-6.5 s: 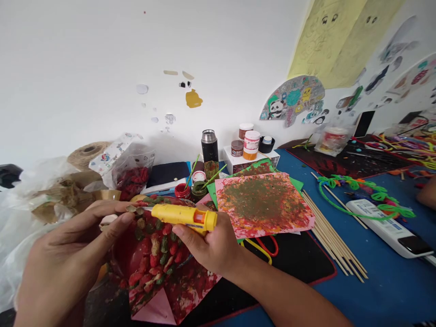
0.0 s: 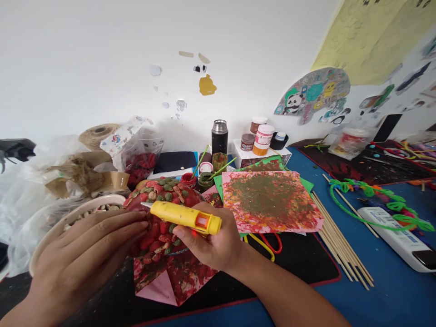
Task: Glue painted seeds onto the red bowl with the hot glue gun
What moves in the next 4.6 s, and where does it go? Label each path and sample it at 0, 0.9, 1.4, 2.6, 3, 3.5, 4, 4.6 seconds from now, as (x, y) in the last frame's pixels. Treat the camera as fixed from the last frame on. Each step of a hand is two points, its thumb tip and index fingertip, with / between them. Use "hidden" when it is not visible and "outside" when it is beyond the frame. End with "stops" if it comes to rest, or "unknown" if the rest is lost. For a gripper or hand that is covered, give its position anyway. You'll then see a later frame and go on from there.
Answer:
yellow hot glue gun: (183, 216) (185, 215) (200, 209) (190, 217) stops
pale seed shell: hidden hidden hidden (90, 211) (108, 202) (105, 203) (104, 203) (115, 203)
left hand: (127, 238)/(148, 222) (114, 239)/(135, 229) unknown
right hand: (170, 231)/(181, 231) (174, 228)/(182, 230) (185, 219)/(191, 227) (177, 227)/(183, 229) (177, 226)/(185, 230) (174, 229)/(183, 231) (174, 227)/(181, 227) (176, 226)/(183, 225)

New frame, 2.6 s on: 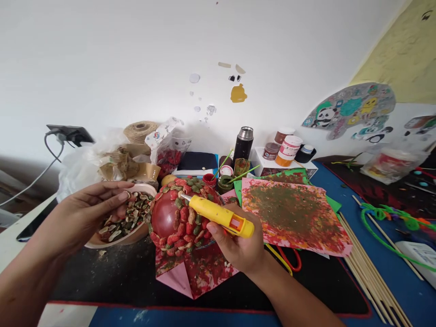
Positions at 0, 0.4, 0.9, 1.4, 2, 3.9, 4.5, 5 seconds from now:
yellow hot glue gun: (219, 214) (219, 214) (217, 215) (215, 213) (217, 212) (206, 227) (203, 229) (203, 230)
pale seed shell: (129, 194) (144, 189) (141, 189) (141, 189) (150, 191) hidden hidden hidden
left hand: (130, 197)/(128, 186) (139, 195)/(140, 178) (140, 192)/(136, 177) (142, 193)/(136, 178) (145, 190)/(138, 177) (130, 206)/(126, 200) (136, 204)/(137, 204) (137, 214)/(134, 216)
right hand: (207, 221)/(211, 225) (207, 221)/(212, 226) (205, 223)/(211, 227) (205, 221)/(208, 223) (207, 220)/(210, 221) (195, 238)/(203, 232) (193, 241)/(202, 235) (193, 242)/(201, 234)

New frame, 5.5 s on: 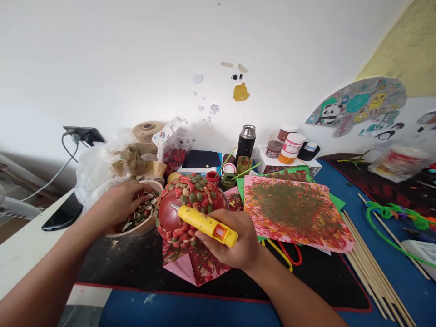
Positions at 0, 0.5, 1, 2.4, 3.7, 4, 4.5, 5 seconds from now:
yellow hot glue gun: (204, 224) (214, 215) (220, 209) (242, 183) (245, 182) (232, 191) (225, 195) (226, 195)
red bowl covered with seeds: (188, 209) (188, 209) (188, 209) (212, 216) (204, 219) (195, 216) stops
painted seed shell: hidden (147, 193) (140, 184) (215, 198) (176, 174) (180, 175) (187, 180) (188, 182)
left hand: (149, 199)/(149, 189) (147, 194)/(143, 192) (138, 184)/(137, 179) (228, 202)/(205, 190) (178, 176)/(169, 166) (184, 176)/(172, 168) (191, 182)/(178, 172) (191, 183)/(180, 172)
right hand: (194, 234)/(203, 228) (204, 223)/(208, 223) (210, 216)/(213, 218) (231, 191)/(231, 210) (251, 185)/(227, 200) (227, 196)/(214, 208) (219, 201)/(210, 206) (219, 200)/(208, 205)

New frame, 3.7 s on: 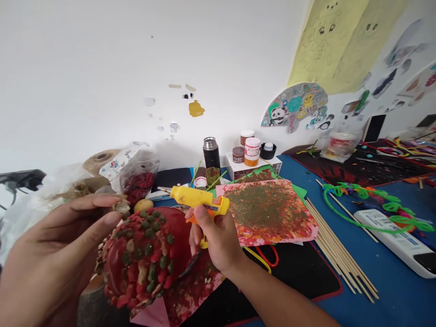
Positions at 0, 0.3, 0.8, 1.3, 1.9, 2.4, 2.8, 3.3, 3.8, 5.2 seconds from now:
yellow hot glue gun: (198, 199) (189, 210) (183, 217) stops
painted seed shell: (122, 208) (129, 208) (139, 211) (143, 211) (144, 212) (144, 213) (143, 213) (143, 212) (140, 213) (135, 212)
left hand: (121, 211)/(115, 200) (130, 209)/(121, 201) (140, 214)/(131, 203) (142, 214)/(135, 202) (141, 216)/(134, 204) (141, 217)/(134, 204) (143, 214)/(137, 204) (141, 216)/(134, 205) (139, 215)/(131, 205) (138, 213)/(127, 206)
right hand: (195, 203)/(186, 222) (177, 220)/(175, 233) (170, 227)/(170, 233) (171, 226)/(168, 232) (170, 228)/(168, 235) (171, 226)/(169, 231) (171, 227)/(168, 234) (173, 224)/(170, 231) (172, 224)/(170, 229) (167, 226)/(166, 231)

